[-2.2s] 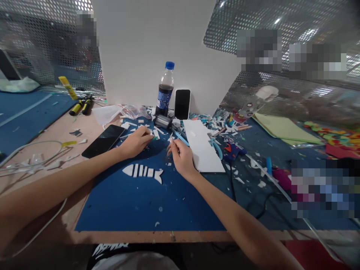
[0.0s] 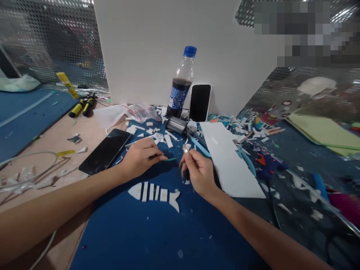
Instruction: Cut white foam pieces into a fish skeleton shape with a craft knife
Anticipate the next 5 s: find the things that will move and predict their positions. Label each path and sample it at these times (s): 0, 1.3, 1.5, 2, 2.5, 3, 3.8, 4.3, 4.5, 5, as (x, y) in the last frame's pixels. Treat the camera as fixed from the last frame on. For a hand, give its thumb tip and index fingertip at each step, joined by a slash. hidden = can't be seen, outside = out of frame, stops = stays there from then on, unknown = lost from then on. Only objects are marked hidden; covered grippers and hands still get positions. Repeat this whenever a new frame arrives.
left hand: (168, 156)/(163, 155) (160, 149)/(155, 154) (158, 153)/(151, 158) (165, 161)/(159, 158) (158, 155)/(158, 157) (172, 155)/(166, 164) (172, 157)/(167, 166) (173, 157)/(168, 166) (172, 158)/(171, 167) (172, 156)/(165, 165)
right hand: (185, 152)/(184, 166) (182, 153)/(183, 168) (183, 152)/(183, 167) (185, 152)/(186, 169) (184, 155)/(185, 172) (186, 162)/(183, 175) (178, 164)/(176, 175) (176, 164)/(177, 177) (174, 162)/(178, 176) (175, 161)/(179, 174)

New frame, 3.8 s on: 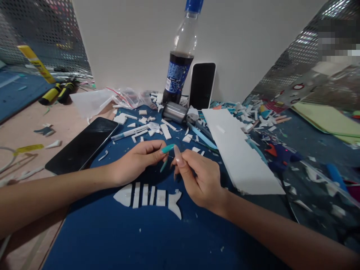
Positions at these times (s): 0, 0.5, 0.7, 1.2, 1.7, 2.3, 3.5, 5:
right hand: (179, 158)/(176, 173) (176, 158)/(177, 175) (174, 156)/(180, 173) (175, 155)/(180, 171) (173, 150)/(175, 170) (172, 149)/(173, 168) (171, 147)/(171, 164) (170, 149)/(170, 164)

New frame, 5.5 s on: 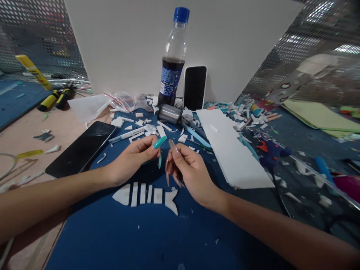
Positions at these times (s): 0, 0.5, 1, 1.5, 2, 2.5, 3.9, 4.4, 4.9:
left hand: (162, 144)/(156, 156) (163, 145)/(160, 155) (164, 147)/(159, 157) (165, 145)/(160, 155) (165, 145)/(161, 155) (165, 146)/(162, 154) (168, 148)/(158, 160) (161, 142)/(155, 157) (162, 142)/(155, 157)

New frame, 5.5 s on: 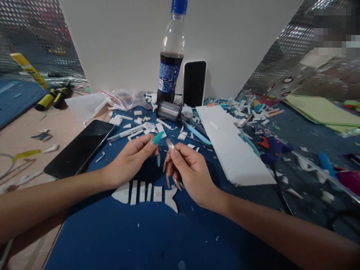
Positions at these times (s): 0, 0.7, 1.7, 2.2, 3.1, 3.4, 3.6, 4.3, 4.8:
left hand: (159, 138)/(155, 154) (159, 140)/(156, 154) (165, 147)/(157, 158) (157, 145)/(150, 158) (162, 160)/(157, 158) (158, 161)/(160, 161) (161, 154)/(158, 159) (160, 142)/(153, 156) (163, 141)/(157, 155)
right hand: (169, 146)/(168, 163) (167, 147)/(168, 164) (164, 149)/(167, 166) (170, 144)/(166, 164) (179, 140)/(179, 157) (178, 141)/(178, 158) (179, 141)/(180, 159) (174, 155)/(171, 170) (172, 155)/(170, 170)

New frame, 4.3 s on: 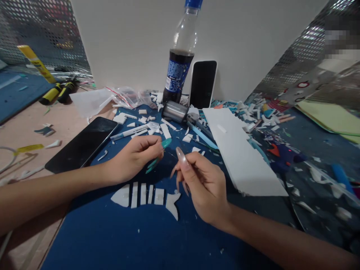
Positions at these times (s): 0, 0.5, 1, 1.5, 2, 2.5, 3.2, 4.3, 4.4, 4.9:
white segmented foam fish skeleton: (147, 194) (147, 194) (147, 194) (147, 194) (147, 194) (147, 194) (147, 194) (146, 212) stops
left hand: (165, 144)/(157, 159) (168, 144)/(162, 158) (169, 144)/(162, 158) (168, 143)/(163, 158) (169, 144)/(163, 158) (167, 151)/(163, 160) (176, 174)/(160, 157) (154, 185)/(153, 185) (151, 186)/(155, 188) (164, 161)/(157, 172)
right hand: (181, 159)/(177, 176) (178, 159)/(175, 175) (176, 158)/(175, 175) (177, 159)/(175, 176) (176, 158)/(177, 175) (173, 153)/(173, 170) (178, 152)/(181, 169) (197, 137)/(192, 155) (197, 138)/(192, 156) (199, 142)/(194, 162)

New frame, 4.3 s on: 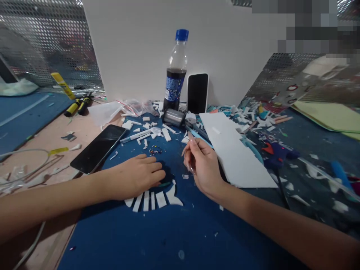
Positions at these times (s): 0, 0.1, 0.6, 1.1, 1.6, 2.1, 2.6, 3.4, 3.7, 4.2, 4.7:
thin wire strand: hidden hidden hidden (175, 151) (173, 152) (173, 158) (173, 158) (172, 158) (172, 158) hidden hidden
left hand: (157, 179)/(155, 180) (154, 180)/(157, 182) (163, 157)/(158, 165) (171, 148)/(165, 161) (168, 150)/(163, 161) (169, 153)/(163, 164) (168, 152)/(162, 164) (169, 152)/(162, 164) (170, 151)/(163, 163) (168, 151)/(161, 161) (165, 146)/(162, 155)
right hand: (189, 137)/(187, 152) (189, 137)/(187, 153) (190, 140)/(188, 156) (180, 151)/(181, 169) (179, 158)/(180, 171) (180, 160)/(180, 167) (180, 159)/(179, 167) (180, 160)/(179, 168) (179, 160)/(178, 170) (175, 160)/(176, 172) (184, 142)/(171, 158)

